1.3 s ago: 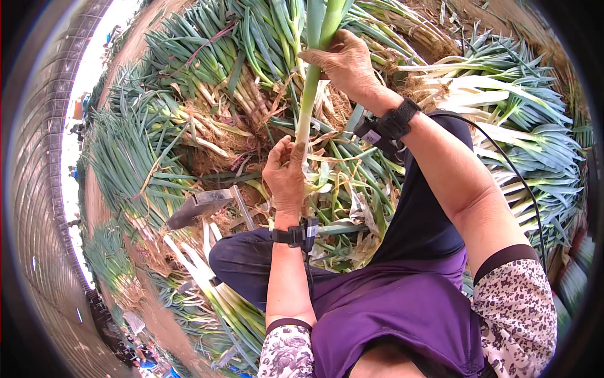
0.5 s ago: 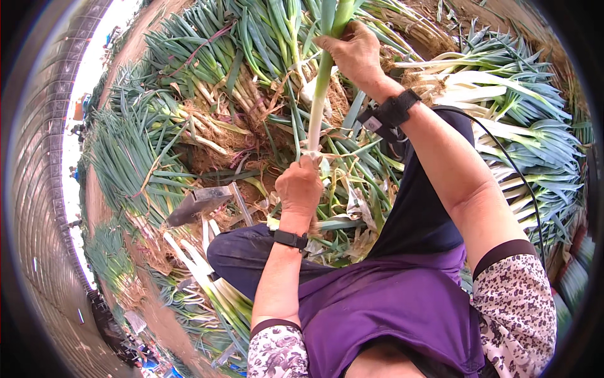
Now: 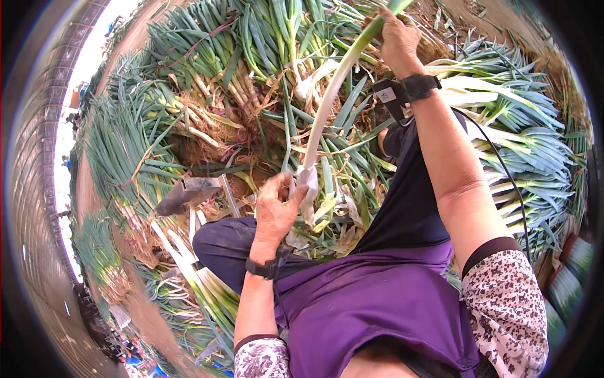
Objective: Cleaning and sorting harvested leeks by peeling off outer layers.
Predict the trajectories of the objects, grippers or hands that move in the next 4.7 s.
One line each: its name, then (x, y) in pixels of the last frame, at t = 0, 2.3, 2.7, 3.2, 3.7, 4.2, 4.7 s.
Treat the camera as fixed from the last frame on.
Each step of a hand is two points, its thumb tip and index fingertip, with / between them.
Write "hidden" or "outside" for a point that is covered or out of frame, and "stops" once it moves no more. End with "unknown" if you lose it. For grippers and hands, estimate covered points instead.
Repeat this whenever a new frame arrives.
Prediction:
leek with long white stalk: (347, 64) (381, 86) (483, 76) hidden hidden hidden hidden
thin curved leek: hidden hidden hidden (198, 86) (198, 86) (215, 85) (195, 95)
left hand: (307, 195)/(293, 186) (305, 197)/(305, 197) (272, 202)/(255, 189) (318, 191)/(310, 169) (307, 203)/(299, 181) (309, 204)/(302, 183) (291, 185)/(280, 166)
right hand: (385, 11)/(386, 14) (437, 48)/(440, 46) (525, 68)/(524, 62) (274, 95)/(275, 69) (328, 202)/(327, 190) (298, 117)/(301, 109) (266, 117)/(269, 116)

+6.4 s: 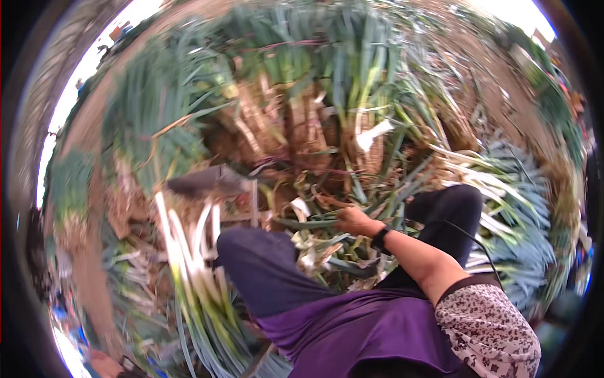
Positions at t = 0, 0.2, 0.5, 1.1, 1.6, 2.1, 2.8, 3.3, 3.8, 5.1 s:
large thick leek: (362, 102) (362, 102) (374, 98) (369, 107) (366, 121) (391, 144) (353, 156) (346, 158) (408, 141) (423, 146)
left hand: (116, 327)/(117, 325) (152, 238)/(154, 238) (338, 176)/(342, 185) (341, 179)/(340, 188) (347, 181)/(343, 184) (372, 153)/(376, 159) (343, 116)/(346, 116) (344, 120)/(342, 118) (375, 136)/(379, 142) (390, 164)/(385, 163)
right hand: (340, 223)/(343, 220) (355, 179)/(357, 181) (373, 150)/(376, 148) (356, 166)/(360, 166) (353, 168)/(356, 170) (374, 215)/(377, 224) (356, 134)/(350, 144) (353, 156)/(354, 162) (387, 112)/(385, 117) (395, 125)/(396, 124)

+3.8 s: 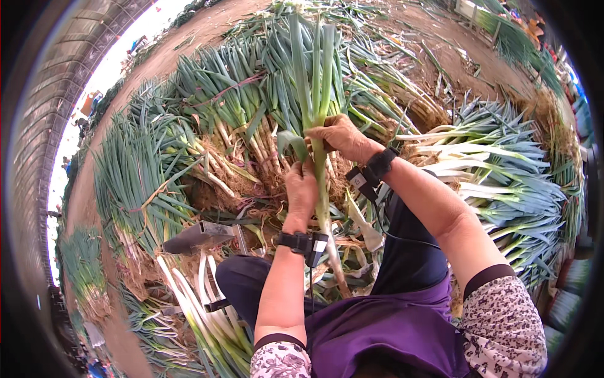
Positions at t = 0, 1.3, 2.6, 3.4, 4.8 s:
large thick leek: (319, 161) (327, 163) (351, 122) (411, 127) (400, 139)
left hand: (301, 162)/(309, 165) (326, 182)/(321, 182) (325, 197)/(317, 192) (323, 253)/(319, 257) (318, 263)/(309, 266)
right hand: (302, 136)/(305, 140) (315, 144)/(318, 141) (349, 100)/(346, 103) (433, 78)/(426, 79) (420, 80)/(418, 87)

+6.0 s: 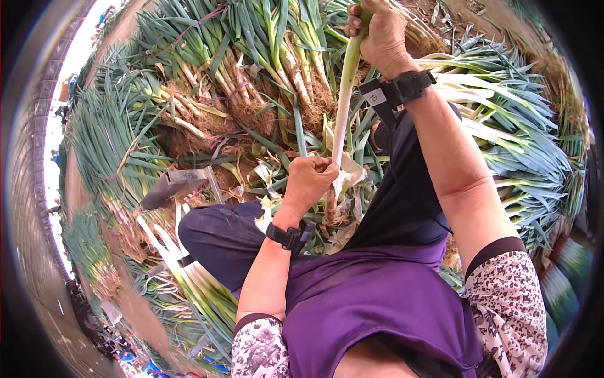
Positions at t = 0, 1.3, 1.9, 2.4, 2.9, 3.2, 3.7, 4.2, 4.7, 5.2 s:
large thick leek: (350, 66) (339, 75) (382, 56) (394, 49) (444, 65) hidden hidden hidden hidden hidden
leek with long green leaves: hidden hidden hidden hidden hidden (255, 54) (273, 63) (270, 77) (211, 114) (231, 155)
left hand: (335, 165)/(332, 166) (297, 161)/(305, 165) (310, 199)/(275, 171) (254, 187)/(258, 198) (278, 195)/(268, 200) (278, 174)/(273, 164) (290, 189)/(285, 171) (283, 164)/(276, 149) (203, 103)/(219, 94) (225, 126)/(234, 131)
right hand: outside/(361, 1) (354, 0)/outside (436, 17)/(435, 22) (444, 16)/(439, 19) (497, 56)/(499, 58) (448, 6)/(440, 6) (288, 93)/(295, 88) (279, 104)/(284, 100) (261, 155)/(267, 150) (246, 141)/(246, 156)

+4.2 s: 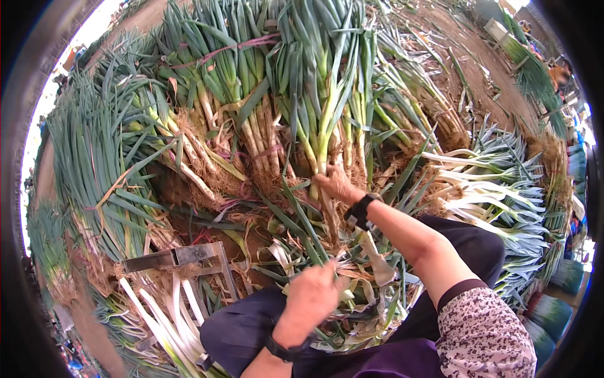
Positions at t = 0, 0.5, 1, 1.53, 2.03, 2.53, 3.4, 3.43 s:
leek with long green leaves: (322, 154) (311, 241) (309, 281) (347, 288) (410, 215) (437, 229) (479, 224) (477, 228)
left hand: (342, 277)/(333, 258) (294, 214)/(308, 198) (291, 231)/(300, 237) (330, 245)/(338, 243) (351, 255)/(357, 255) (393, 273)/(390, 264) (407, 279)/(404, 270) (415, 283)/(413, 274)
right hand: (317, 184)/(321, 178) (328, 271)/(335, 265) (312, 252)/(304, 266) (349, 242)/(348, 238) (411, 147)/(401, 158) (440, 156)/(422, 161) (474, 134)/(462, 141) (471, 135)/(458, 142)

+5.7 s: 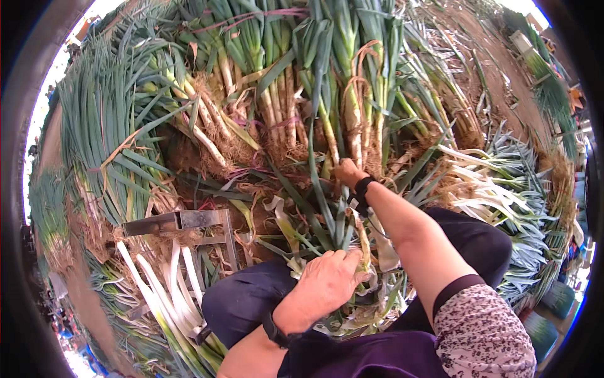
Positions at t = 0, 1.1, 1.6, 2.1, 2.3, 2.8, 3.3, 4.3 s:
leek with yellowish stalk: (326, 123) (316, 266) (323, 282) (373, 288) (409, 264) (464, 231) (459, 221) (432, 258)
left hand: (366, 276)/(360, 256) (287, 193)/(290, 194) (310, 208)/(313, 207) (347, 217)/(350, 213) (379, 210)/(383, 204) (352, 237)/(342, 230) (378, 268)/(378, 272) (387, 234)/(394, 219)
right hand: (341, 177)/(338, 174) (350, 336)/(354, 331) (326, 227)/(325, 236) (371, 199)/(364, 209) (376, 175)/(364, 167) (433, 127)/(418, 137) (439, 133)/(422, 141) (423, 211)/(404, 201)

